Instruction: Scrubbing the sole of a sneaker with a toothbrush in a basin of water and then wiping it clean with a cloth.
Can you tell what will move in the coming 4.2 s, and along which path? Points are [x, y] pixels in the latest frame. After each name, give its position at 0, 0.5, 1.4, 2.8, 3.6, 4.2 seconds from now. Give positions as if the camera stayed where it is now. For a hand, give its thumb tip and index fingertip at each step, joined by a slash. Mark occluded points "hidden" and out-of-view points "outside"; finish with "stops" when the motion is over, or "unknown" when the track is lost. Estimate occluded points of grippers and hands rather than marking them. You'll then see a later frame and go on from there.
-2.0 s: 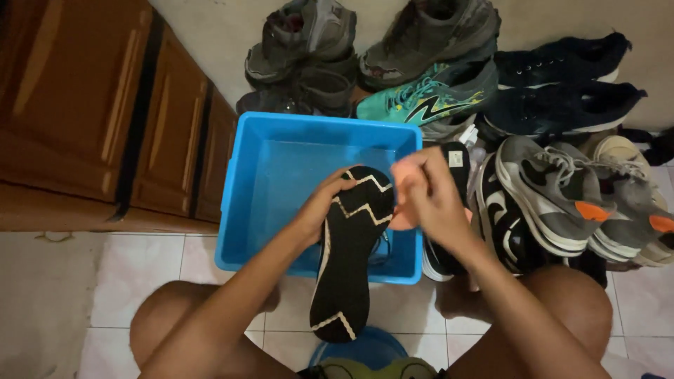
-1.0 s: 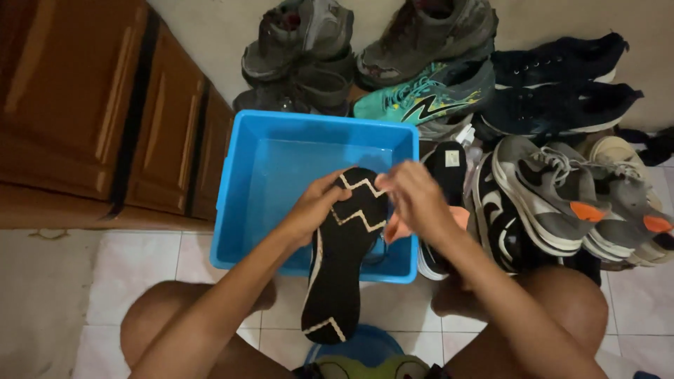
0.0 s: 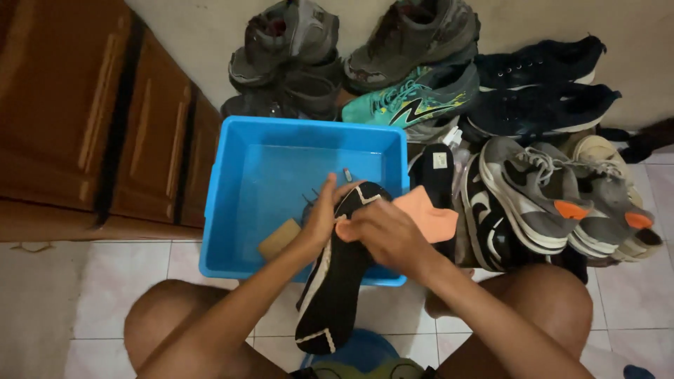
black sneaker with cream swoosh and zigzag sole: [338, 268] [344, 269] [347, 266] [344, 264] [302, 222] [333, 178]
orange cloth: [418, 216] [423, 214] [409, 214] [413, 210] [479, 204] [474, 191]
left hand: [327, 174]/[361, 178] [321, 173]/[371, 182] [366, 206]/[365, 184] [358, 208]/[365, 185] [265, 157]/[281, 158] [264, 151]/[294, 150]
right hand: [352, 229]/[345, 232] [361, 222]/[350, 225] [379, 183]/[377, 185] [384, 180]/[378, 180] [488, 153]/[520, 115] [348, 239]/[371, 203]

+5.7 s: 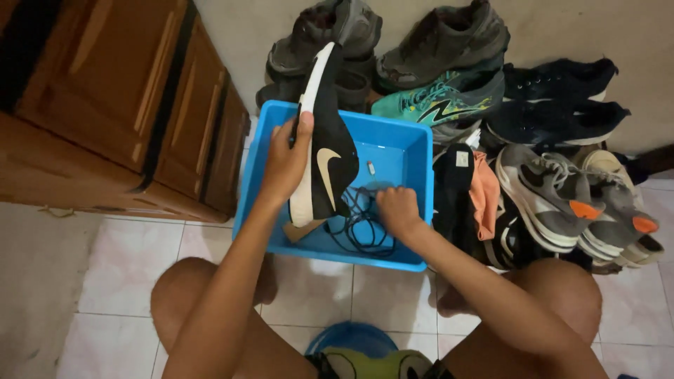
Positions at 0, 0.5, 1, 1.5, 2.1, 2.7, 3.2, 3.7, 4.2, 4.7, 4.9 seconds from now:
black sneaker with cream swoosh and zigzag sole: [324, 145] [319, 127] [329, 148] [337, 156] [360, 167] [365, 166] stops
green toothbrush: [376, 186] [382, 180] [385, 187] [384, 201] [390, 167] [399, 159] [390, 169] [383, 177] [390, 165] [403, 151] [391, 174]
left hand: [309, 117]/[310, 124] [307, 99]/[290, 101] [324, 115]/[316, 113] [343, 127]/[318, 117] [370, 145]/[346, 134] [372, 143]/[350, 132] [371, 147]/[349, 136] [371, 150]/[348, 136] [371, 151]/[349, 137] [374, 143]/[354, 133] [371, 144]/[353, 134]
right hand: [388, 202]/[386, 205] [393, 193]/[393, 199] [411, 184]/[400, 183] [407, 188]/[409, 189] [406, 159]/[417, 157] [411, 149]/[423, 151] [404, 156]/[415, 158] [393, 167]/[408, 170] [405, 154]/[418, 158] [417, 141]/[429, 145] [398, 163]/[409, 168]

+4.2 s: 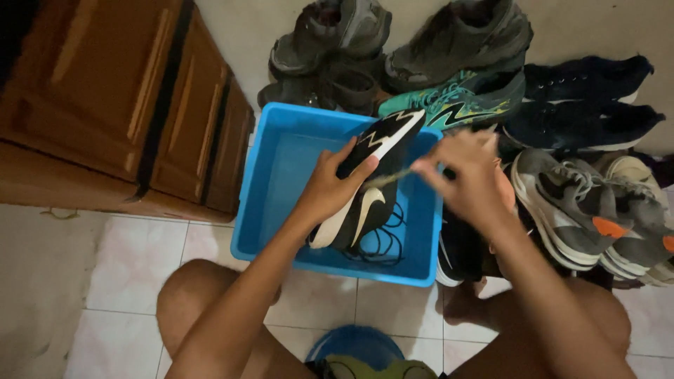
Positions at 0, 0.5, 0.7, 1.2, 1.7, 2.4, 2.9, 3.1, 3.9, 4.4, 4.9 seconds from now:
black sneaker with cream swoosh and zigzag sole: [371, 180] [372, 176] [373, 178] [369, 177] [368, 172] [364, 171] [363, 168] [363, 168] [364, 171] [362, 167] [366, 171]
green toothbrush: [397, 175] [412, 159] [398, 185] [398, 188] [412, 164] [395, 200] [407, 176] [406, 179] [393, 198] [404, 170] [385, 189]
left hand: [377, 161]/[354, 141] [380, 156]/[359, 138] [377, 157]/[358, 140] [375, 154]/[361, 145] [365, 147]/[361, 149] [356, 145]/[359, 152] [356, 138]/[363, 148] [355, 140]/[361, 149] [358, 141]/[363, 151] [363, 138]/[360, 144] [371, 151]/[350, 135]
right hand: [414, 162]/[428, 168] [428, 150]/[441, 154] [406, 173]/[419, 179] [415, 175]/[426, 178] [425, 153]/[437, 157] [407, 184]/[417, 189] [423, 165]/[429, 166] [425, 168]/[428, 171] [404, 184]/[414, 183] [420, 162]/[429, 162] [401, 177]/[410, 178]

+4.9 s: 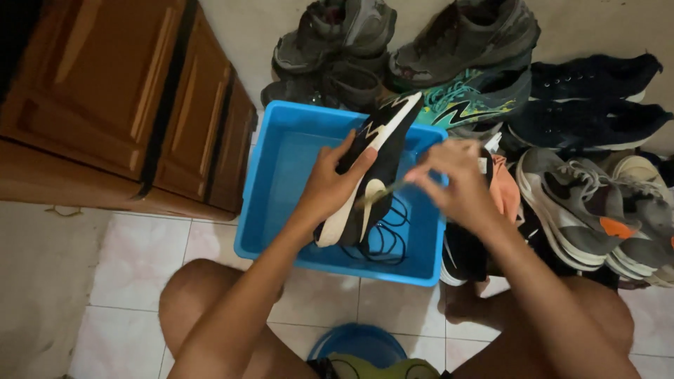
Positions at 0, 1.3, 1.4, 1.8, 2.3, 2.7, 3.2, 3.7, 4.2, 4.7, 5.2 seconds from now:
green toothbrush: [389, 189] [386, 192] [376, 213] [382, 198] [371, 222] [378, 210] [376, 220] [396, 192] [382, 214] [380, 218] [400, 185]
left hand: [375, 152]/[353, 135] [368, 148]/[349, 137] [372, 150]/[349, 137] [367, 147]/[348, 140] [368, 142]/[351, 138] [370, 137]/[352, 136] [365, 136]/[350, 138] [363, 137]/[353, 142] [359, 139]/[356, 147] stops
right hand: [405, 178]/[415, 179] [404, 178]/[416, 181] [385, 200]/[400, 201] [397, 185]/[411, 186] [377, 208]/[391, 210] [393, 193]/[406, 195] [387, 205]/[397, 207] [415, 179]/[425, 181] [400, 197]/[406, 202] [392, 203]/[402, 208] [418, 172]/[427, 174]

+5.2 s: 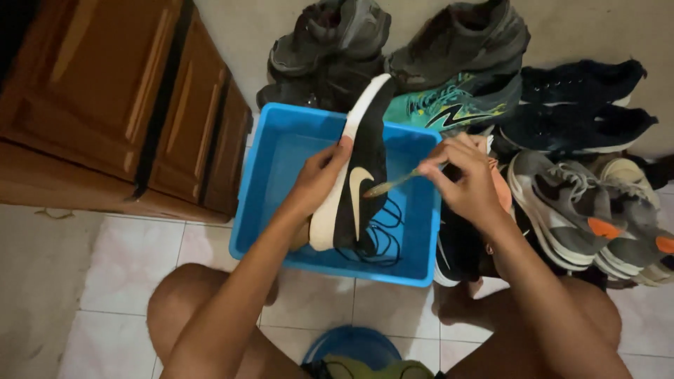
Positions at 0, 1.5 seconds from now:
black sneaker with cream swoosh and zigzag sole: [355, 167] [368, 189]
green toothbrush: [397, 182] [428, 143]
left hand: [355, 140]/[353, 146] [373, 160]/[364, 155]
right hand: [415, 170]/[424, 172] [451, 131]/[464, 136]

